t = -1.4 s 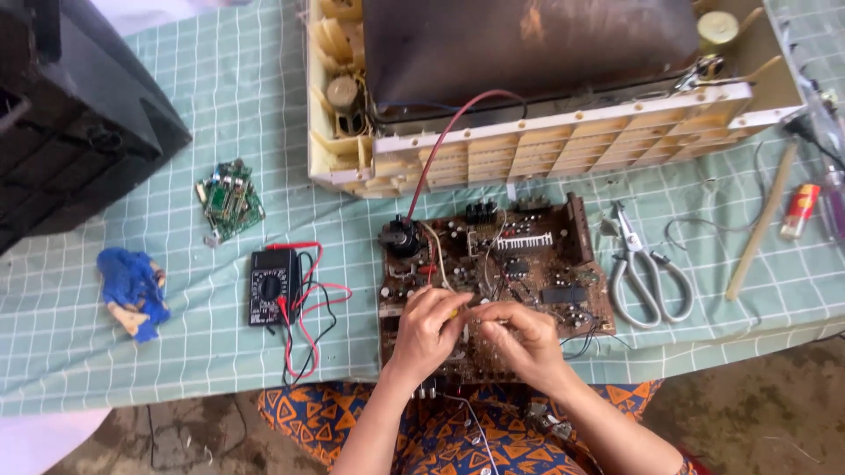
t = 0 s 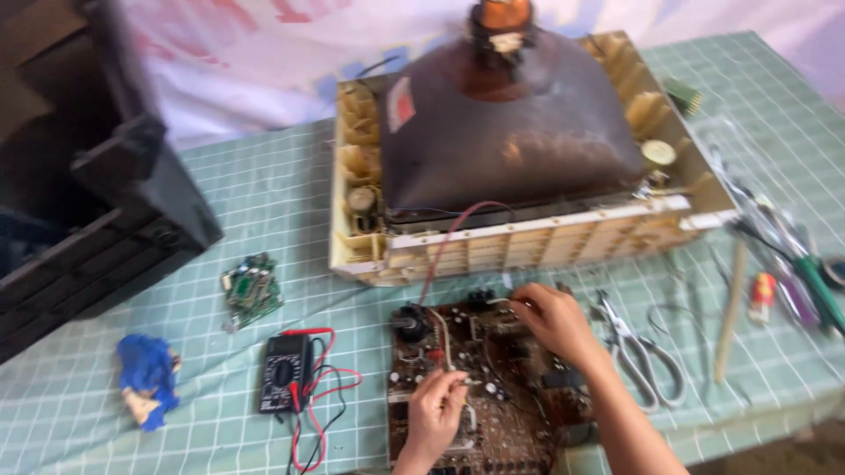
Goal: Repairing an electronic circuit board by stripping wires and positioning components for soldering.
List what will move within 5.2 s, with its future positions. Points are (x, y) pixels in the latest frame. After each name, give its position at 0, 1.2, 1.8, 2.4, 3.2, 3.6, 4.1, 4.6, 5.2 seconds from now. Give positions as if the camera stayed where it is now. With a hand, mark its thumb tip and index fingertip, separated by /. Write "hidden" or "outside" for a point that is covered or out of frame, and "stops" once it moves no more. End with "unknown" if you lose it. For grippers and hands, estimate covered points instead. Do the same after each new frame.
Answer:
small brown circuit board with white socket: hidden hidden hidden hidden hidden hidden (587, 463) (669, 373) (601, 278)
cream wire: (445, 340) (428, 340) (432, 338) (448, 331) (455, 318) stops
grey wire: (499, 301) (493, 347) stops
thin red wire: (437, 346) (421, 346) (428, 346) (446, 341) (451, 326) stops
left hand: (465, 386)/(465, 376) (457, 395)/(457, 387) (456, 393)/(457, 383) (474, 378)/(475, 371) (480, 367)/(480, 358) stops
right hand: (517, 309)/(518, 301) (502, 229)/(500, 225) (508, 229)/(504, 224) (516, 216)/(515, 210) outside/(541, 473) outside (605, 461)/outside (679, 324)/(672, 295) (622, 281)/(614, 269)

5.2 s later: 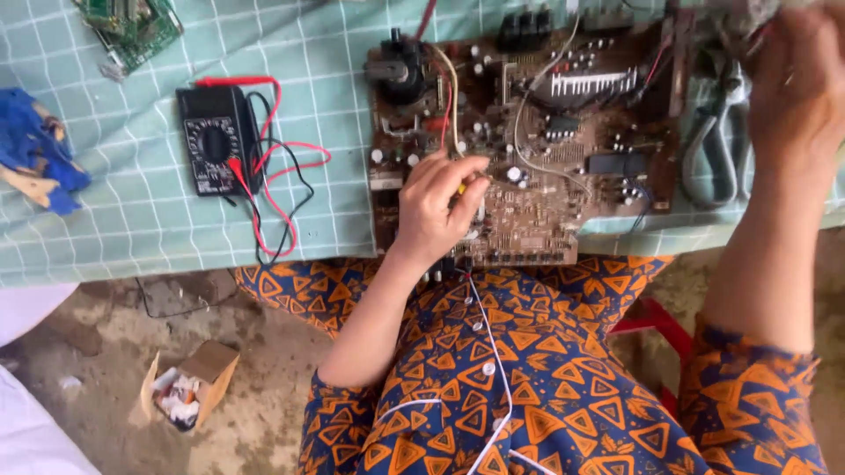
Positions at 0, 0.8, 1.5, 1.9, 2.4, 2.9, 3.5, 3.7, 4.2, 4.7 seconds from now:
small brown circuit board with white socket: (742, 26) (734, 61) (759, 62) stops
cream wire: (454, 95) (448, 115) (443, 117) (443, 114) stops
thin red wire: (446, 116) (442, 126) (436, 129) (437, 127) (441, 125) (436, 125) (437, 126) stops
left hand: (484, 173)/(487, 162) (481, 191)/(484, 175) (481, 193)/(480, 180) (483, 189)/(484, 176) (489, 191)/(489, 178) (483, 190)/(485, 177) stops
right hand: (779, 35)/(781, 7) (724, 117)/(735, 86) (676, 184)/(696, 143) (513, 216)/(512, 191) (521, 220)/(522, 209) (513, 236)/(509, 221) (523, 216)/(524, 184) (511, 217)/(509, 186) (539, 185)/(537, 176) (518, 195)/(523, 176)

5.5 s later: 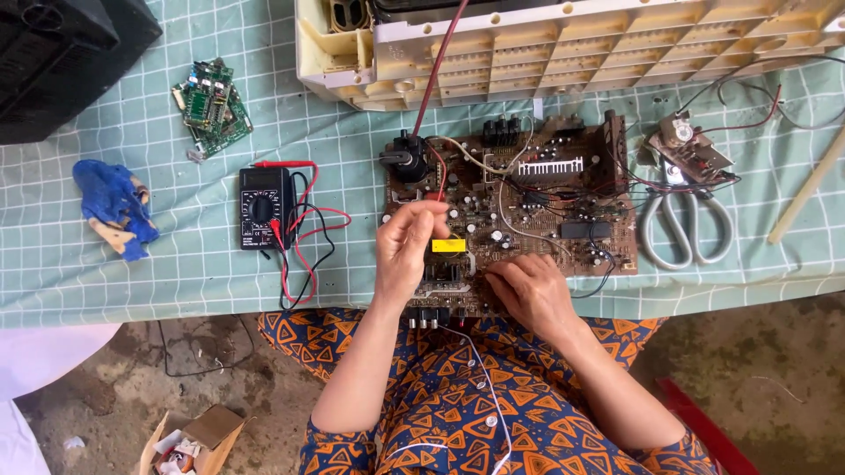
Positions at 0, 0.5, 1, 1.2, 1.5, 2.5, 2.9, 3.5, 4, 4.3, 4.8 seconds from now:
grey wire: (502, 214) (502, 214) (502, 214) (502, 214) (502, 214) (502, 214) (502, 214) (502, 214) (502, 214) (520, 217) (539, 202)
thin red wire: (442, 174) (452, 188) stops
left hand: (430, 215)/(448, 210) (408, 247)/(416, 232) (442, 277)/(445, 267) (496, 295)/(501, 289) (544, 304)/(546, 290) (495, 336)/(503, 325) (459, 322)/(461, 312) (470, 323)/(456, 312) (496, 322)/(483, 306) (498, 330)/(484, 310) (497, 339)/(489, 320)
right hand: (491, 274)/(493, 270) (490, 278)/(493, 274) (618, 251)/(626, 243) (613, 256)/(623, 255) (604, 278)/(607, 284) (541, 313)/(538, 301) (556, 311)/(544, 297) (601, 227)/(621, 215) (569, 247)/(577, 242) (580, 238)/(586, 237) (608, 231)/(604, 239)

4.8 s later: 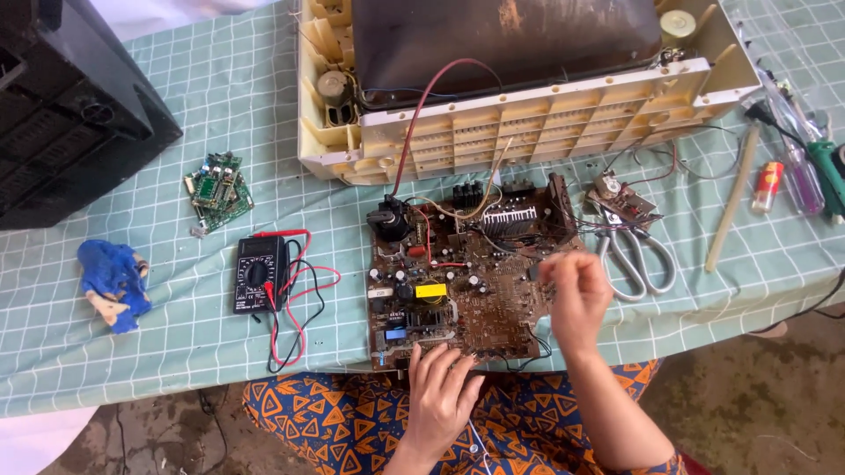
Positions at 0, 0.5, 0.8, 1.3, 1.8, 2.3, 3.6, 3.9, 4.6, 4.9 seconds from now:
grey wire: (504, 251) (516, 295) (516, 280) (481, 256) (496, 269) (507, 281) (508, 275) (517, 264) (536, 267) (564, 254)
left hand: (481, 377)/(472, 358) (476, 361)/(483, 337) (518, 343)/(513, 299) (474, 296)/(486, 282) (482, 294)/(496, 276) (512, 344)/(528, 334) (544, 374)/(552, 365) (524, 356)/(531, 345) (521, 356)/(523, 346) (524, 369)/(530, 358)
right hand: (559, 261)/(556, 267) (518, 362)/(529, 364) (505, 386)/(513, 387) (499, 385)/(504, 383) (554, 328)/(559, 322) (546, 327)/(542, 321) (520, 299)/(518, 262) (540, 288)/(536, 256) (545, 278)/(539, 260) (562, 296)/(553, 278)

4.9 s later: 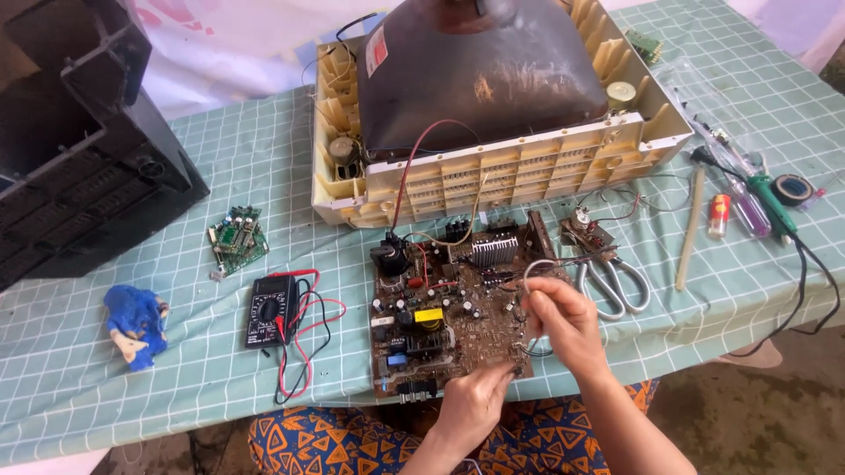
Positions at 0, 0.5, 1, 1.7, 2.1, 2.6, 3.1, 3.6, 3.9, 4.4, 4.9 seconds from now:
cream wire: (461, 240) (461, 240) (461, 240) (429, 242) (419, 242) (414, 233) (429, 229) (421, 231) (425, 231) (422, 227) (419, 227)
grey wire: (533, 265) (589, 274) (603, 249) (496, 219) (485, 220) (483, 230) (495, 313) (488, 252) (495, 252) (508, 291) (490, 240)
left hand: (507, 374)/(512, 363) (521, 379)/(528, 376) (479, 245)/(473, 225) (473, 224)/(482, 217) (470, 234)/(478, 232) (465, 235)/(473, 232) (477, 244)/(483, 232) (481, 247)/(483, 253) (486, 252)/(487, 253) (481, 247)/(482, 242) (485, 250)/(487, 250)
right hand: (534, 300)/(525, 285) (598, 305)/(592, 303) (629, 257)/(612, 250) (517, 213)/(503, 217) (501, 210)/(490, 211) (504, 230)/(495, 236) (494, 240)/(487, 252) (493, 259)/(492, 254) (504, 257)/(498, 252) (604, 264)/(608, 252) (491, 247)/(486, 243)

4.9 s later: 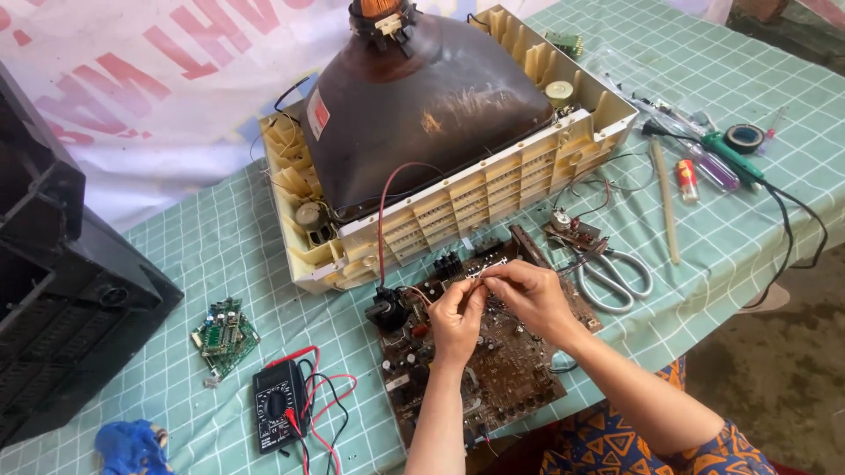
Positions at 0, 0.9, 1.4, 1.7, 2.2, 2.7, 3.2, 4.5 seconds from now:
cream wire: (417, 292) (409, 298) (412, 297) (413, 295) (424, 294) (431, 295) (435, 294) (428, 290)
grey wire: (486, 273) (480, 275) (482, 270) (481, 273) (478, 280) (499, 280) (506, 288) (520, 298)
left hand: (484, 286)/(486, 284) (463, 291)/(474, 282) (465, 291)/(476, 272) (472, 291)/(482, 279) (477, 290)/(489, 291) (501, 295)/(493, 278) (500, 290)/(499, 286) (472, 298)/(472, 290)
right hand: (489, 280)/(483, 277) (497, 271)/(483, 266) (494, 267)/(480, 255) (493, 268)/(479, 263) (488, 279)/(480, 273) (508, 282)/(499, 277) (515, 296)/(510, 283) (716, 175)/(718, 167)

